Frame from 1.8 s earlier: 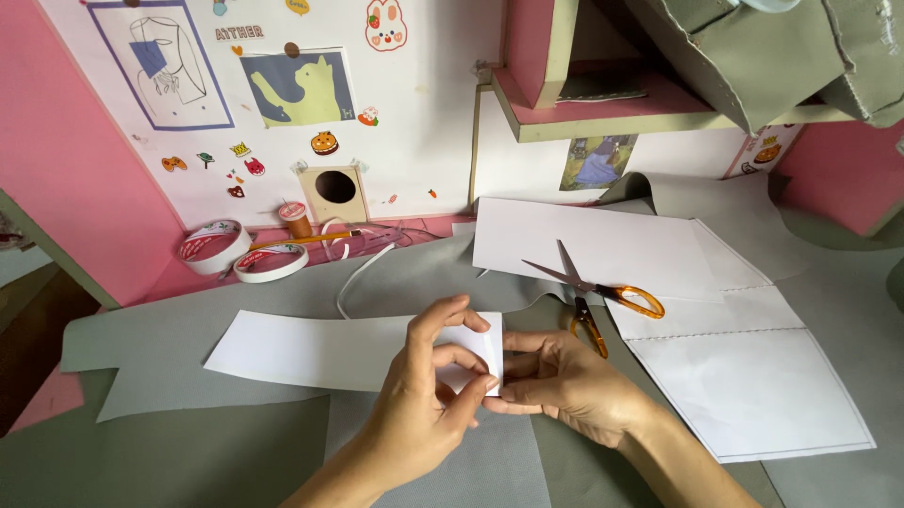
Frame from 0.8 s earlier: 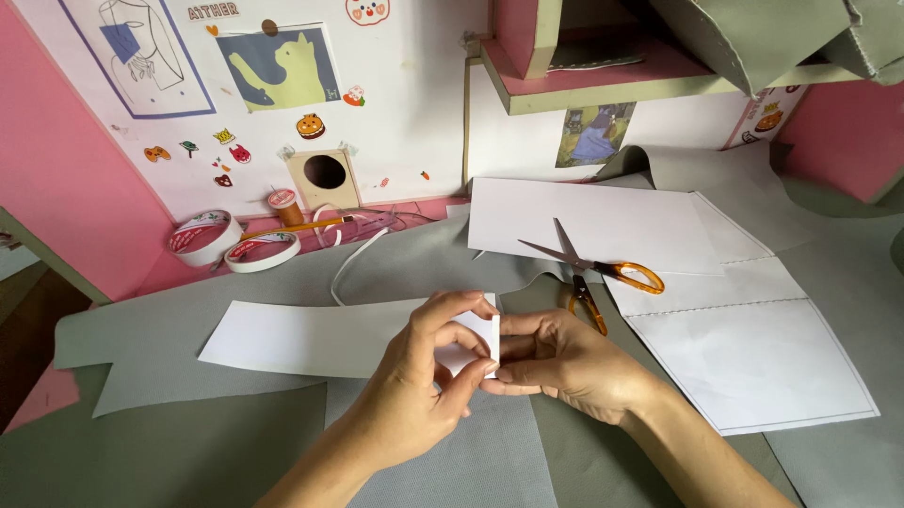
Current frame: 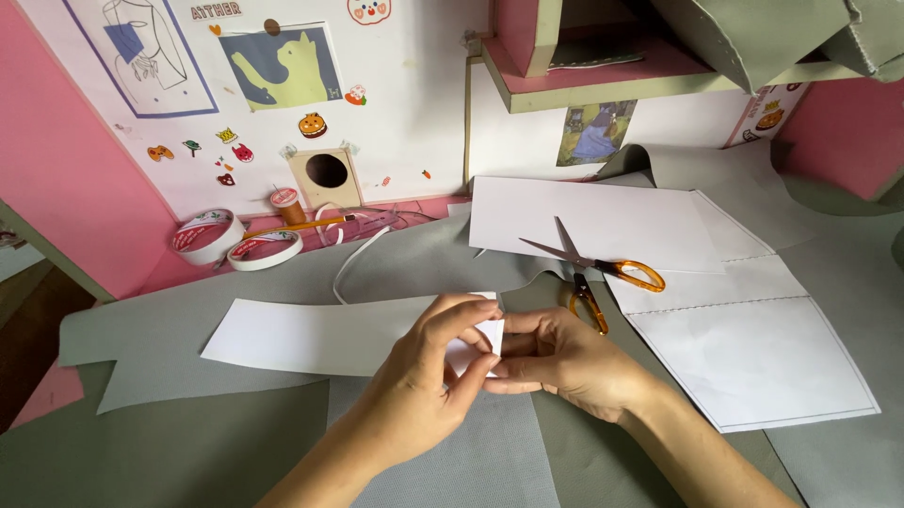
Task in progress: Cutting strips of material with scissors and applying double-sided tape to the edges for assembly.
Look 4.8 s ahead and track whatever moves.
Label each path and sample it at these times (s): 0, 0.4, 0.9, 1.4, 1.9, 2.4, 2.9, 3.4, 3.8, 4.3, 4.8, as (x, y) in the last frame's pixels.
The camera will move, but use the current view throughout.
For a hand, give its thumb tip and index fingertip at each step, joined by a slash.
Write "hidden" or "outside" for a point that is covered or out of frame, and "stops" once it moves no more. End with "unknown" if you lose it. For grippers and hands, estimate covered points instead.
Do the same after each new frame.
long white paper strip: (352, 339) (350, 342) (348, 342) (345, 344) (344, 348) (329, 376) (317, 391) (325, 394) (320, 401) (314, 404) (315, 427)
thin sliver of white tape: (497, 339) (495, 336) (488, 337) (487, 340) (486, 339) (482, 332) (473, 326) (477, 327) (479, 331) (478, 324) (487, 337)
left hand: (490, 357)/(489, 312) (493, 354)/(489, 294) (482, 325)/(491, 295) (478, 329)/(481, 290) (478, 330)/(480, 278) (467, 326)/(481, 277) (472, 344)/(475, 290) (472, 335)/(477, 298) (464, 333)/(480, 312) (467, 333)/(473, 331) (474, 350)/(478, 345)
right hand: (487, 376)/(458, 349) (487, 371)/(461, 353) (488, 368)/(461, 358) (484, 370)/(462, 371) (486, 376)/(466, 379) (484, 390)/(464, 388) (481, 389)/(462, 381) (481, 355)/(476, 384) (482, 358)/(477, 387) (482, 351)/(473, 370) (485, 351)/(479, 370)

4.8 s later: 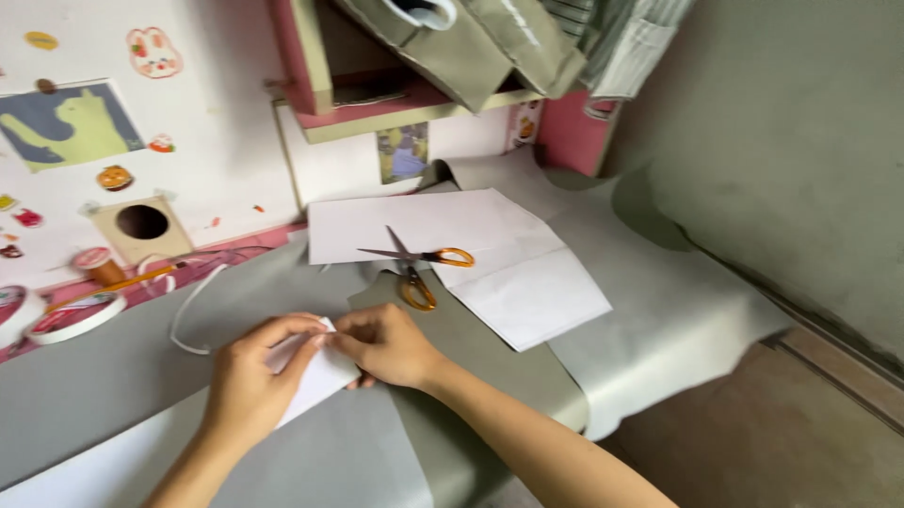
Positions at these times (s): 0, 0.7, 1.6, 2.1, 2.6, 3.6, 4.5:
long white paper strip: (169, 446) (189, 468) (187, 463) stops
orange-handled scissors: (414, 260) (414, 260) (414, 260) (417, 265) (436, 286) (425, 324) (427, 330)
thin sliver of white tape: (328, 325) (334, 339) (353, 359) stops
left hand: (318, 338)/(321, 333) (322, 349)/(331, 331) (340, 372)/(354, 352) (338, 372)/(347, 352) (337, 377)/(344, 361) stops
right hand: (328, 337)/(327, 355) (345, 337)/(342, 363) (448, 310)/(445, 288) (428, 299)/(430, 261) (464, 285)/(443, 264) (452, 323)/(429, 311) (454, 331)/(424, 317)

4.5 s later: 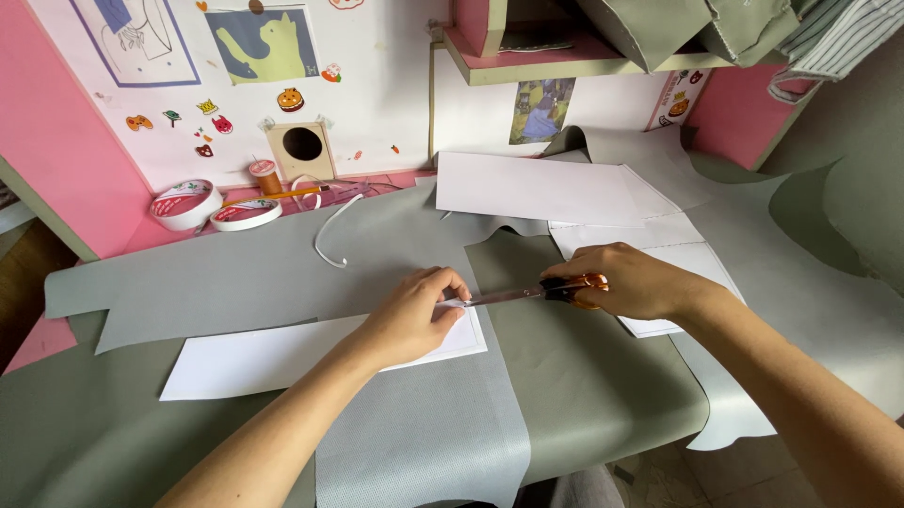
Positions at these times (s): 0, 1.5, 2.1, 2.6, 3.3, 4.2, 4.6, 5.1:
long white paper strip: (322, 351) (322, 355) (321, 355) (321, 355) (332, 354) (444, 341) (661, 412) (875, 433)
orange-handled scissors: (544, 292) (523, 293) (518, 296) (519, 297) (536, 279) (607, 296) stops
left hand: (457, 313)/(462, 302) (456, 312)/(462, 298) (458, 314)/(462, 296) (462, 297)/(463, 299) (465, 316)/(456, 277) (461, 314)/(463, 323) (654, 316)/(640, 311) outside/(746, 352)
right hand: (578, 298)/(547, 278) (559, 307)/(526, 283) (556, 308)/(525, 284) (552, 308)/(524, 284) (587, 292)/(558, 261) (646, 333)/(635, 294) (771, 393)/(731, 376) outside

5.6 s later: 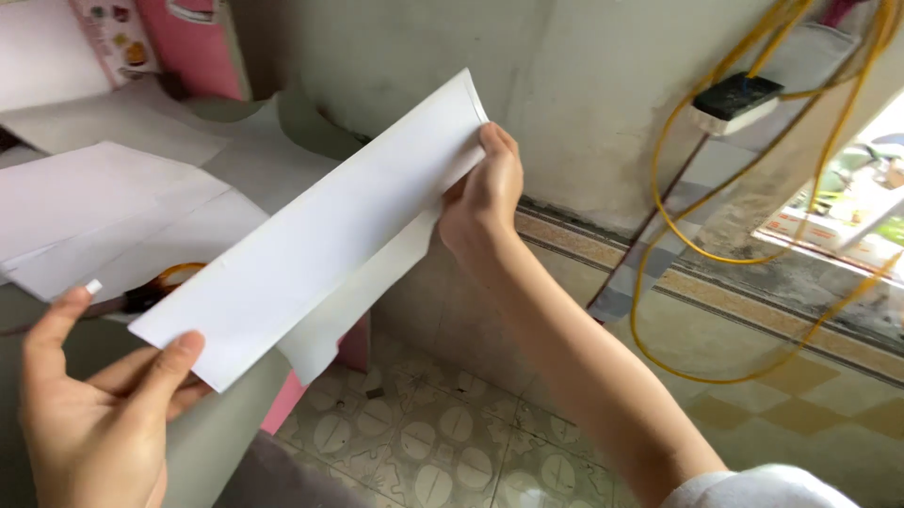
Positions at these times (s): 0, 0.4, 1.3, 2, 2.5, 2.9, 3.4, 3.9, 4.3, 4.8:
long white paper strip: (328, 233) (243, 236) outside outside outside outside outside outside outside outside
thin sliver of white tape: (93, 286) outside outside outside outside outside outside outside outside hidden
left hand: (191, 342)/(87, 293) (59, 363)/outside outside outside outside outside outside outside outside outside
right hand: (484, 132)/(483, 121) (268, 141)/(379, 42) outside outside outside outside outside outside outside outside

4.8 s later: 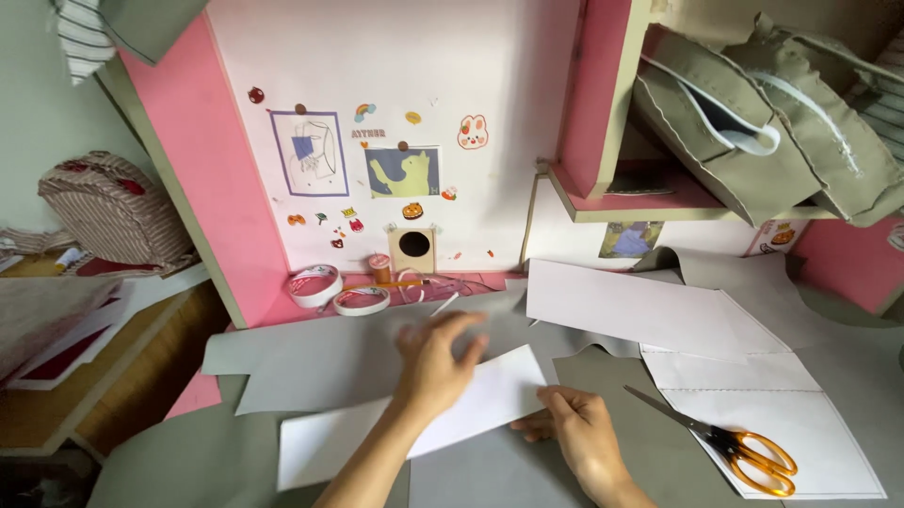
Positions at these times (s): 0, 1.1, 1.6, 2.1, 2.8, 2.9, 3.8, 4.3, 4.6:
long white paper strip: (417, 419) (420, 399) stops
orange-handled scissors: (710, 433) (699, 433) (641, 339) (548, 316) (582, 318) (582, 317) (595, 314) (584, 322) (576, 327)
narrow white tape roll: (362, 301) (467, 303) (529, 377) (499, 356) (527, 339) (528, 339) (551, 352) (539, 351) (506, 344)
left hand: (482, 339)/(487, 320) (456, 319)/(476, 328) (494, 334)/(508, 367) (475, 315)/(501, 337) (536, 368)/(544, 343) (536, 367)/(545, 346) (551, 380)/(546, 349) (550, 385)/(533, 326) (518, 364)/(498, 322)
right hand: (543, 392)/(526, 405) (753, 463)/(713, 429) (628, 373)/(629, 349) (530, 347)/(527, 329) (550, 343)/(547, 322) (549, 344)/(546, 323) (572, 328)/(553, 321) (558, 337)/(536, 332) (567, 357)/(559, 324)

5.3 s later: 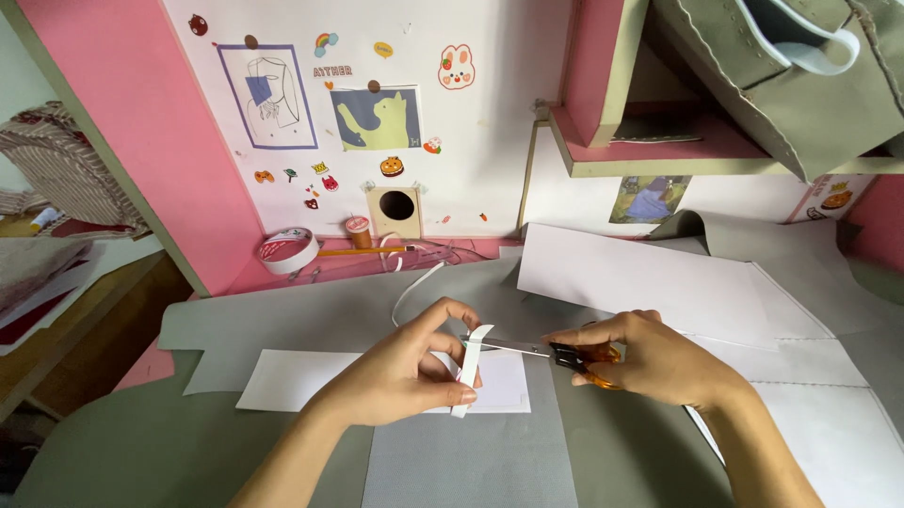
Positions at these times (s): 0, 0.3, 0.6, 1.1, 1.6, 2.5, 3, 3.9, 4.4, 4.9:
orange-handled scissors: (562, 356) (589, 295) (590, 304) (594, 299) (552, 305) (496, 340) (493, 345) stops
narrow white tape roll: (468, 373) (477, 361) (432, 316) (366, 250) (333, 272) stops
small rectangular piece of white tape: (482, 332) (467, 278) (467, 283) (468, 293) (468, 302) (442, 282) (429, 258) (448, 284) stops
left hand: (473, 398)/(476, 340) (466, 392)/(465, 289) (405, 278)/(384, 226) (393, 256)/(394, 229) (460, 303)/(466, 305) (439, 287)/(438, 290) (442, 290)/(425, 269) (447, 292)/(428, 264) (440, 295)/(412, 251) (441, 294)/(411, 248)
right hand: (575, 384)/(541, 345) (601, 319)/(582, 300) (607, 322)/(588, 309) (604, 320)/(599, 300) (556, 332)/(550, 302) (495, 371)/(476, 338) (493, 377)/(475, 340) (491, 384)/(473, 344) (488, 389)/(474, 342) (488, 395)/(477, 342)

